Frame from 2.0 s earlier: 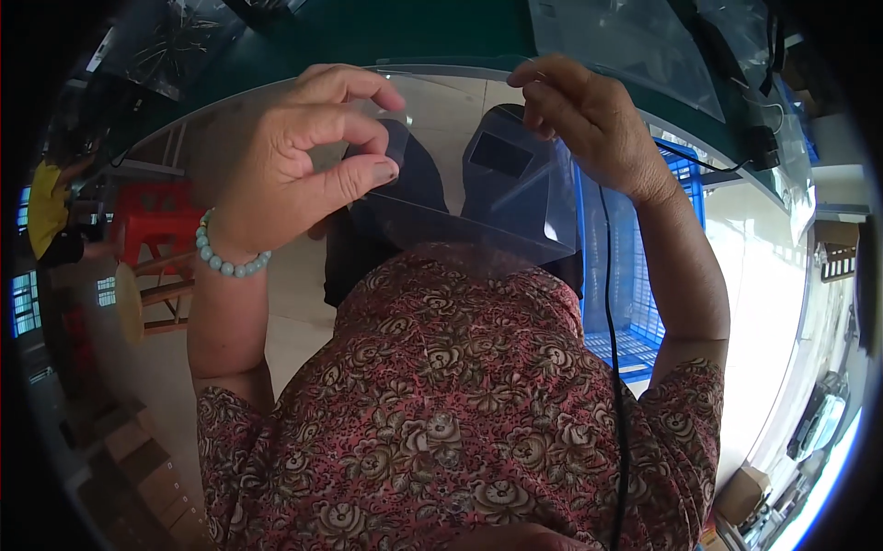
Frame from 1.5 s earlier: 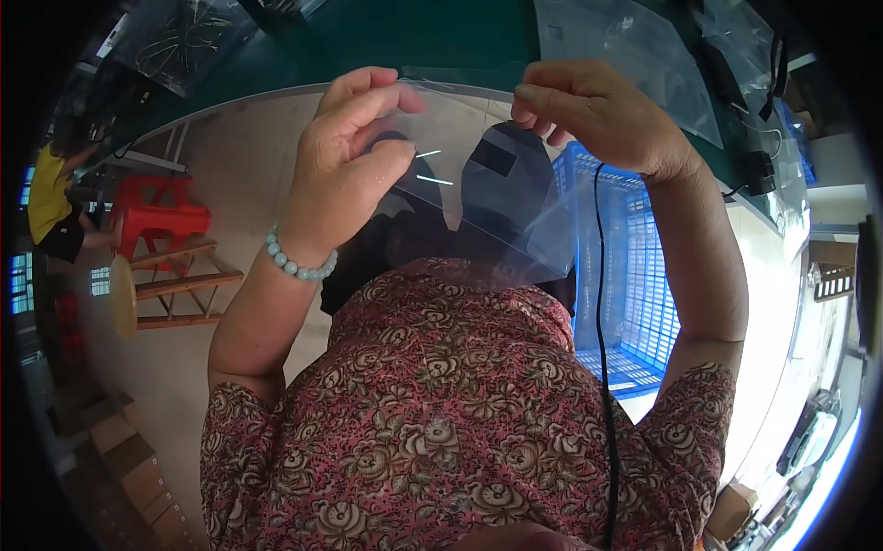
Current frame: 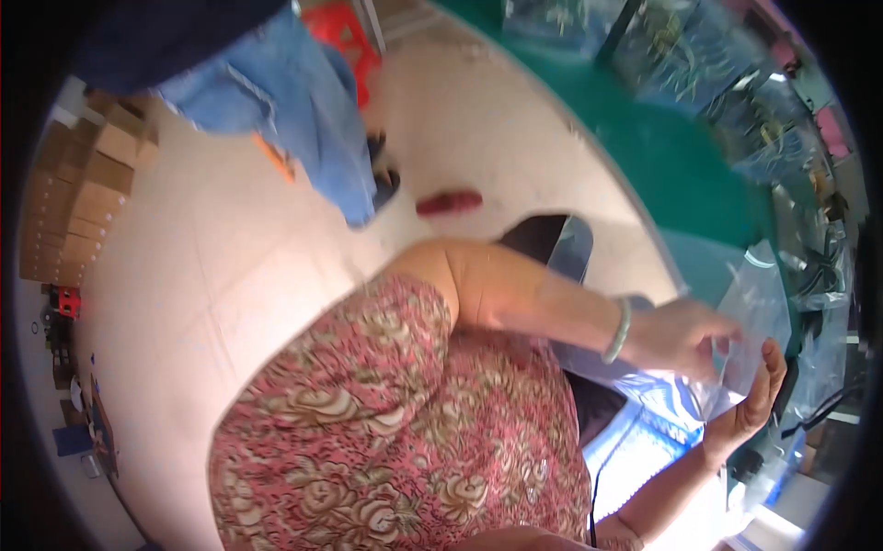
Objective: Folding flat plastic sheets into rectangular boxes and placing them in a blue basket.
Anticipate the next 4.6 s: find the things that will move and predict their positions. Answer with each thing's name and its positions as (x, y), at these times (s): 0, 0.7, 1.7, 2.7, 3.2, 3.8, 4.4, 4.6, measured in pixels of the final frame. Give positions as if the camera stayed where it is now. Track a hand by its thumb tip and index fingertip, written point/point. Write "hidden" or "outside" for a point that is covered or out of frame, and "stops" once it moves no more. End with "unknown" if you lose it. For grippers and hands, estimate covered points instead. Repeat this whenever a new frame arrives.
clear plastic folding box: (669, 351) (646, 382) (656, 398) (657, 374) (659, 385) (666, 376) (672, 446) (636, 470)
left hand: (705, 389)/(733, 352) (703, 382)/(706, 369) (723, 384)/(725, 379) (681, 384)/(690, 372) (677, 393)/(693, 381) (674, 347)/(689, 337) (736, 369)/(713, 385) (717, 324)/(698, 341)
right hand: (735, 377)/(749, 357) (744, 408)/(745, 390) (750, 430)/(741, 404) (688, 416)/(695, 385) (679, 405)/(693, 396) (683, 412)/(688, 410) (670, 462)/(680, 472) (631, 513)/(626, 513)

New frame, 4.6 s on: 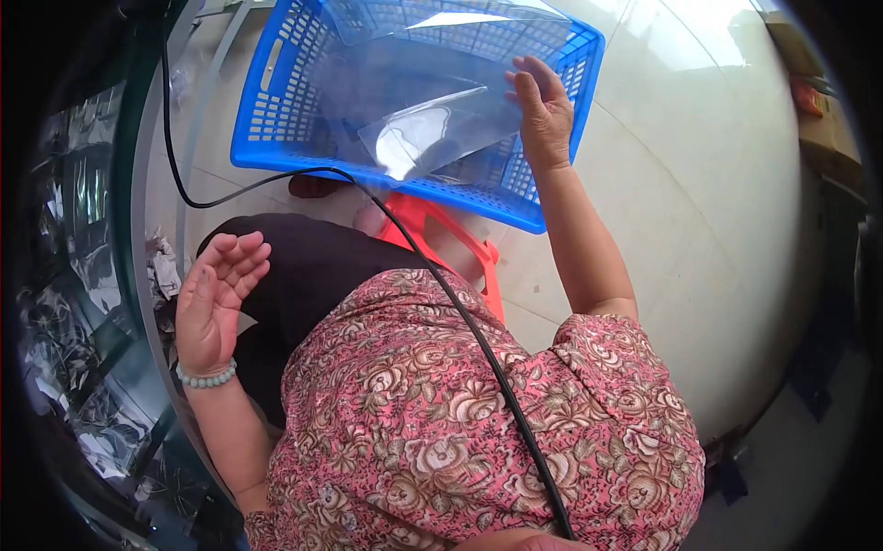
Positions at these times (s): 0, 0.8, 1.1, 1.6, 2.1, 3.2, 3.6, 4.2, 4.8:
clear plastic folding box: (448, 90) (635, 88) (640, 86) (549, 95) (347, 115) (308, 129) (316, 115) (330, 116) hidden
left hand: (199, 268)/(232, 236) (229, 273)/(239, 252) (233, 272)/(243, 250) (238, 271)/(248, 252) (234, 324)/(239, 308) (250, 335)/(251, 319) (257, 332)/(258, 319) (270, 336)/(271, 324) (296, 338)/(294, 328)
right hand: (523, 72)/(525, 56) (642, 98)/(606, 80) (641, 100)/(598, 79) (556, 101)/(516, 99) (340, 90)/(331, 113) (295, 119)/(305, 96) (319, 114)/(308, 90) (331, 105)/(325, 96) (328, 89)/(331, 60)

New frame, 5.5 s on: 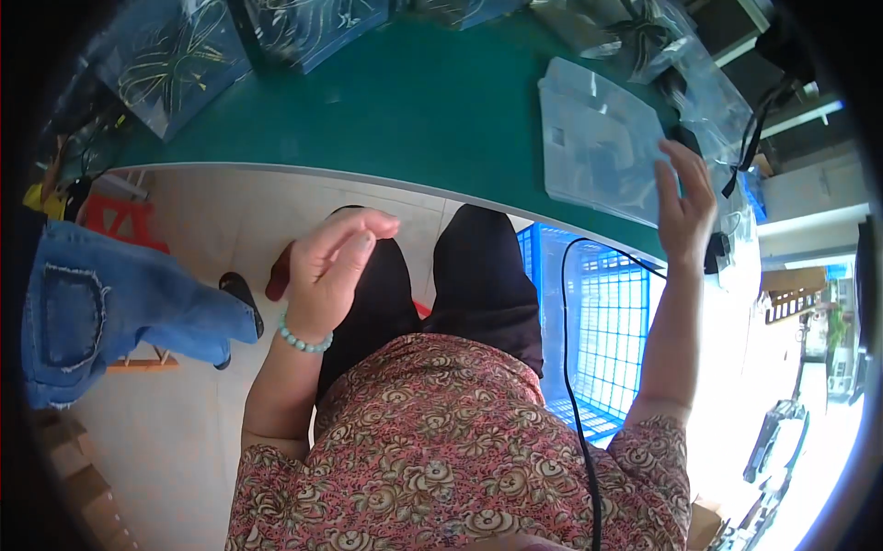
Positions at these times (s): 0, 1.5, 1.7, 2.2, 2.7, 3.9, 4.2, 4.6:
clear plastic box sheet: (600, 142) (614, 133) (615, 138) (611, 139) (612, 151) (621, 158) (626, 153) (601, 147)
left hand: (372, 236)/(390, 228) (547, 68)/(525, 68) (546, 78)/(523, 75) (535, 65)/(515, 65) (533, 75)/(514, 77) (541, 154)/(528, 154) (572, 184)/(559, 180) (539, 134)/(530, 87)
right hand: (664, 175)/(670, 149) (617, 186)/(620, 176) (612, 187)/(617, 178) (612, 185)/(617, 176) (597, 191)/(600, 176) (596, 208)/(606, 192) (601, 202)/(611, 195) (665, 134)/(661, 133)

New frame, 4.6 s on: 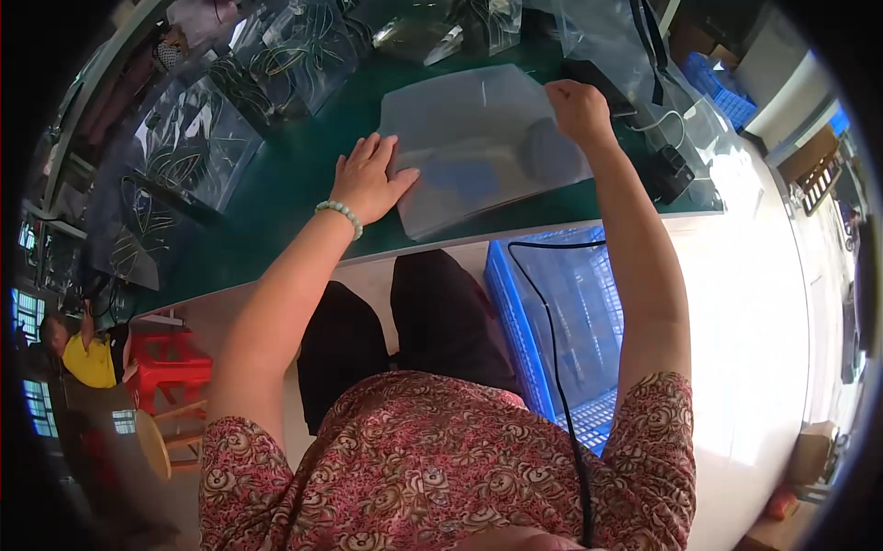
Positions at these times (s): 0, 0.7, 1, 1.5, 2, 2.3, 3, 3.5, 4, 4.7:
clear plastic box sheet: (480, 149) (507, 155) (488, 136) (423, 113) (392, 151) (365, 170) (375, 180) (390, 183) (369, 186) (321, 199)
clear plastic box sheet: hidden hidden hidden hidden (276, 201) (300, 200) (315, 203) (329, 216) (321, 220) (274, 225)
right hand: (544, 92)/(545, 93) (584, 109)/(582, 108) (569, 63)/(572, 70) (557, 62)/(527, 78) (378, 185)/(377, 121) (360, 206)/(344, 114) (483, 195)/(449, 165) (443, 200)/(454, 200) (421, 200)/(433, 200) (355, 144)/(386, 96)

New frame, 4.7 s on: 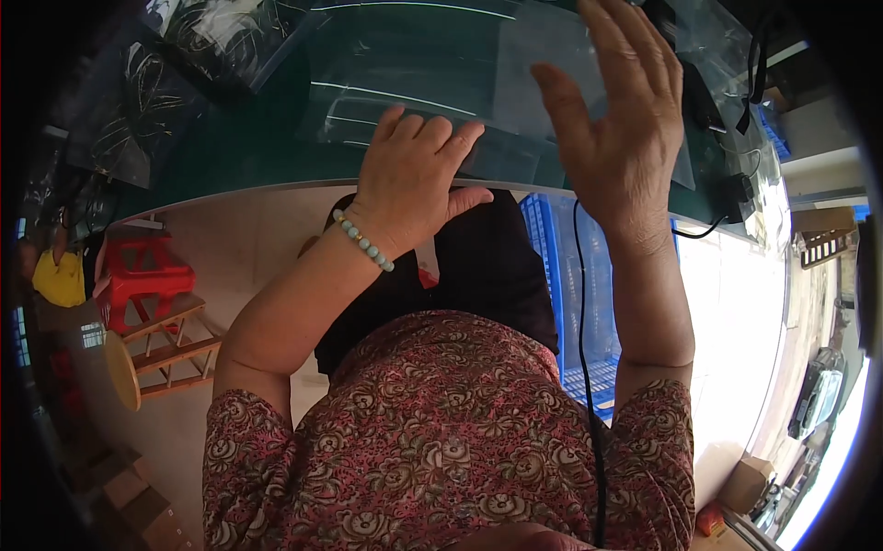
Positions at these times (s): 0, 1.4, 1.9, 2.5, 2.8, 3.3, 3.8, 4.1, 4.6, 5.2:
clear plastic box sheet: (441, 90) (400, 122) (417, 124) (447, 121) (433, 118) (399, 117) (449, 179) (467, 250) (370, 331) (396, 385)
clear plastic box sheet: (435, 94) (361, 109) (381, 104) (419, 99) (314, 212) stops
left hand: (477, 193)/(475, 135) (440, 230)/(454, 202) (447, 13)/(452, 6) (453, 52)/(445, 26) (447, 46)/(445, 40) (415, 203)/(402, 235) (385, 270)/(394, 261) (340, 249)/(370, 236) (341, 337)/(326, 313) (390, 391)/(410, 375)
right hand: (567, 46)/(612, 18) (426, 44)/(433, 18) (433, 47)/(433, 22) (483, 40)/(483, 20) (463, 34)/(473, 28) (487, 5)/outside (625, 190)/(607, 202) (609, 242)/(595, 246) (456, 332)/(466, 299) (476, 339)/(469, 357)

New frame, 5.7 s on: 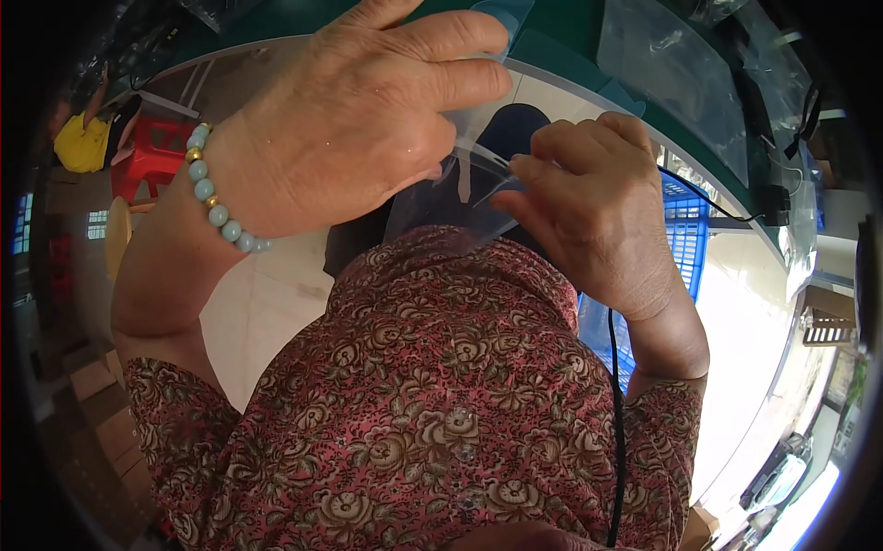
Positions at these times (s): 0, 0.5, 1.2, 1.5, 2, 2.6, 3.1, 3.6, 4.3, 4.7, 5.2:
clear plastic box sheet: (462, 172) (477, 182) (415, 132) (406, 136) (434, 148) (423, 161) (446, 157) (449, 160) (477, 174) (485, 162) (501, 163)
left hand: (428, 137)/(424, 127) (463, 189)/(488, 136) (334, 185)/(329, 143) (323, 187)/(312, 139) (338, 160)/(363, 143) (382, 205)/(381, 176) (419, 185)/(425, 155) (427, 191)/(435, 179) (468, 210)/(449, 195) (456, 215)/(432, 194) (457, 168)/(463, 150)
right hand: (513, 211)/(530, 183) (502, 218)/(518, 183) (514, 103)/(509, 79) (510, 120)/(496, 98) (562, 162)/(527, 151) (506, 177)/(492, 140) (524, 172)/(513, 143) (538, 191)/(526, 164) (557, 202)/(547, 206) (566, 186)/(548, 173) (570, 196)/(558, 185)

